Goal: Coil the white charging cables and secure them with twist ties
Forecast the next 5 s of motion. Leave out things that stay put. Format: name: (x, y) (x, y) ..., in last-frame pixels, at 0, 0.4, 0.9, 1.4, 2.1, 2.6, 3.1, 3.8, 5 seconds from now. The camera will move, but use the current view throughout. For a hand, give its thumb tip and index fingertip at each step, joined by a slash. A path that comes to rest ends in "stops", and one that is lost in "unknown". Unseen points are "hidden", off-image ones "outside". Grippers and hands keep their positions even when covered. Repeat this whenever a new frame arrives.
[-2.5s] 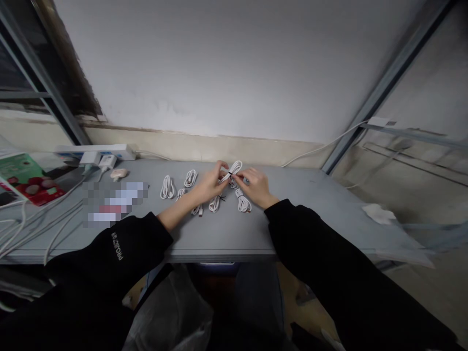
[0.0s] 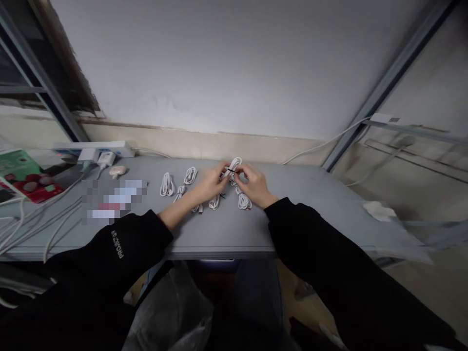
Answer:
coiled white charging cable: (232, 168) (231, 169) (232, 170) (219, 167) (204, 163) (204, 170) (206, 171) hidden hidden
coiled white charging cable: (219, 175) (219, 175) (219, 175) (219, 175) (219, 175) (219, 175) (219, 175) (219, 174) (225, 157)
black twist tie: (231, 170) (229, 172) (230, 173) (242, 164) (256, 163) (257, 172) (252, 175) (250, 180) hidden
black twist tie: hidden hidden hidden hidden (218, 174) (218, 174) (218, 174) hidden (226, 154)
left hand: (229, 177)/(234, 169) (227, 177)/(232, 170) (225, 175)/(230, 171) (214, 172)/(218, 173) (209, 170)/(206, 163) (205, 177)/(198, 161) (208, 181)/(210, 174) (216, 178)/(221, 180) (223, 169)/(229, 169)
right hand: (237, 174)/(233, 171) (234, 180)/(229, 174) (231, 176)/(232, 177) (242, 167)/(243, 169) (254, 166)/(254, 167) (255, 174)/(255, 177) (255, 175)/(255, 180) (254, 177)/(254, 180) (238, 168)/(243, 155)

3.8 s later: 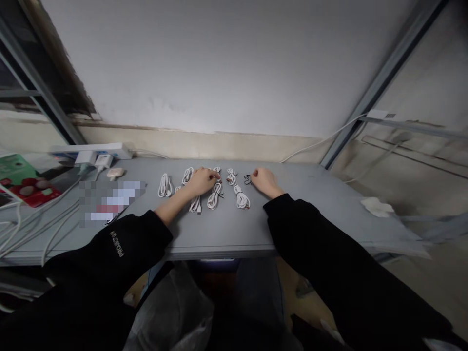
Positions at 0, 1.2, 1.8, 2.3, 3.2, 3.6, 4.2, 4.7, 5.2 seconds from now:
coiled white charging cable: (217, 174) (222, 157) (238, 161) (231, 166) (230, 167) (230, 168) (230, 168) (213, 165) (213, 168)
black twist tie: hidden (224, 154) (239, 163) (231, 170) (230, 168) (230, 170) (230, 169) (249, 168) (250, 176)
left hand: (214, 178)/(220, 180) (221, 169)/(226, 168) (234, 183)/(239, 181) (234, 179)/(239, 172) (230, 172)/(232, 173) (231, 173)/(233, 173) (231, 175)/(232, 170) (217, 171)/(217, 164) (218, 177)/(216, 162)
right hand: (252, 176)/(252, 179) (236, 167)/(241, 154) (240, 164)/(241, 163) (232, 171)/(231, 172) (232, 172)/(229, 171) (231, 172)/(229, 172) (233, 172)/(229, 171) (251, 168)/(248, 169) (256, 174)/(253, 176)

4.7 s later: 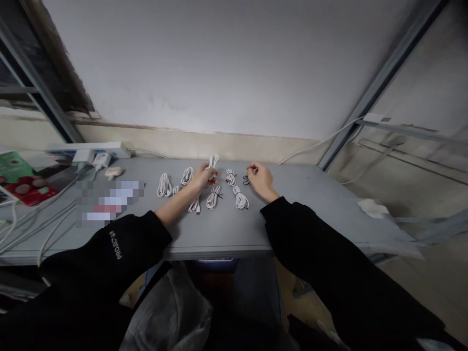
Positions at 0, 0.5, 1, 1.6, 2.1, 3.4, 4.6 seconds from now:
coiled white charging cable: (213, 166) (213, 168) (213, 169) (218, 174) (222, 176) stops
coiled white charging cable: (230, 177) (230, 177) (230, 177) (230, 177) (230, 177) (240, 171) (226, 160)
black twist tie: (249, 169) (249, 177) (247, 179) hidden hidden hidden hidden
black twist tie: (230, 175) (230, 175) (230, 175) (230, 175) hidden (239, 170) (226, 161)
left hand: (217, 171)/(217, 164) (218, 177)/(216, 162) (217, 179)/(215, 162) (217, 178)/(216, 165) (219, 177)/(220, 184) unknown
right hand: (250, 169)/(247, 169) (255, 174)/(252, 177) (254, 174)/(253, 178) (238, 173)/(234, 171) (230, 178)/(226, 176) (246, 169)/(245, 172) (228, 176)/(230, 159)

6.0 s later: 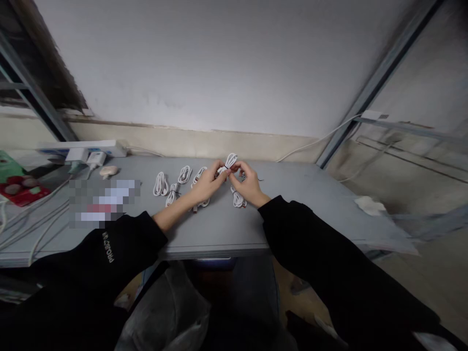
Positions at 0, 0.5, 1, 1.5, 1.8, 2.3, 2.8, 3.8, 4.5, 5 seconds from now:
coiled white charging cable: (227, 164) (229, 165) (227, 166) (216, 163) (212, 161) (215, 162) (232, 166) (237, 169) (230, 172) (229, 173)
black twist tie: (227, 167) (228, 168) (229, 168) (248, 157) (248, 172) (244, 177) hidden hidden hidden hidden
left hand: (229, 170)/(228, 171) (230, 171)/(232, 167) (226, 171)/(227, 167) (217, 166)/(217, 165) (214, 163)/(215, 166) (214, 168)/(218, 161) (228, 175)/(234, 164) (219, 176)/(222, 173) (244, 209)/(245, 197) (243, 211)/(243, 200)
right hand: (229, 172)/(230, 170) (229, 171)/(233, 172) (233, 172)/(237, 173) (249, 161)/(251, 162) (251, 170)/(254, 172) (244, 169)/(243, 172) (227, 167)/(226, 172) (234, 168)/(237, 175) (234, 173)/(233, 176) (234, 173)/(233, 175)

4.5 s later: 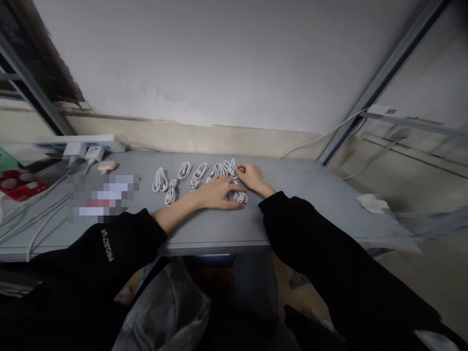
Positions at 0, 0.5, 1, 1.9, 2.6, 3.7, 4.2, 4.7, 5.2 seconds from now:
coiled white charging cable: (240, 196) (238, 196) (237, 190) (234, 172) (230, 165) (228, 163) (228, 163) (224, 163) (232, 166)
black twist tie: hidden hidden hidden hidden (230, 163) (228, 165) (228, 165) (226, 165) (249, 155)
left hand: (245, 206)/(246, 193) (244, 208)/(244, 196) (242, 196)/(239, 193) (238, 177)/(234, 175) (232, 182)/(232, 163) (228, 170)/(230, 166) (228, 169)/(230, 168) (226, 167)/(227, 165) (231, 173)/(237, 160)

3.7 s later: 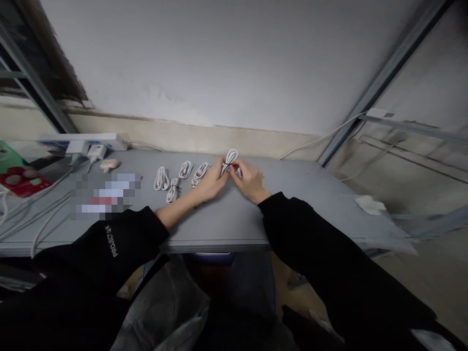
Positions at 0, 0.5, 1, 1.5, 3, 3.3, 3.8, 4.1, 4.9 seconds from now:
coiled white charging cable: (229, 163) (229, 163) (225, 163) (232, 166) (229, 164) (233, 167) (243, 164) (243, 165) (236, 193)
black twist tie: (229, 165) (228, 165) (227, 165) (250, 156) hidden hidden hidden hidden hidden
left hand: (229, 170)/(231, 166) (229, 169)/(231, 167) (226, 167)/(228, 165) (231, 172)/(238, 161) (231, 175)/(229, 147) (235, 180)/(238, 152) (225, 172)/(225, 157) (217, 172)/(207, 172) (217, 187)/(211, 189)
right hand: (229, 167)/(228, 166) (229, 167)/(227, 166) (231, 166)/(228, 168) (245, 154)/(245, 160) (233, 162)/(231, 166) (229, 165)/(227, 166) (242, 157)/(238, 161) (240, 160)/(239, 162) (230, 185)/(231, 183)

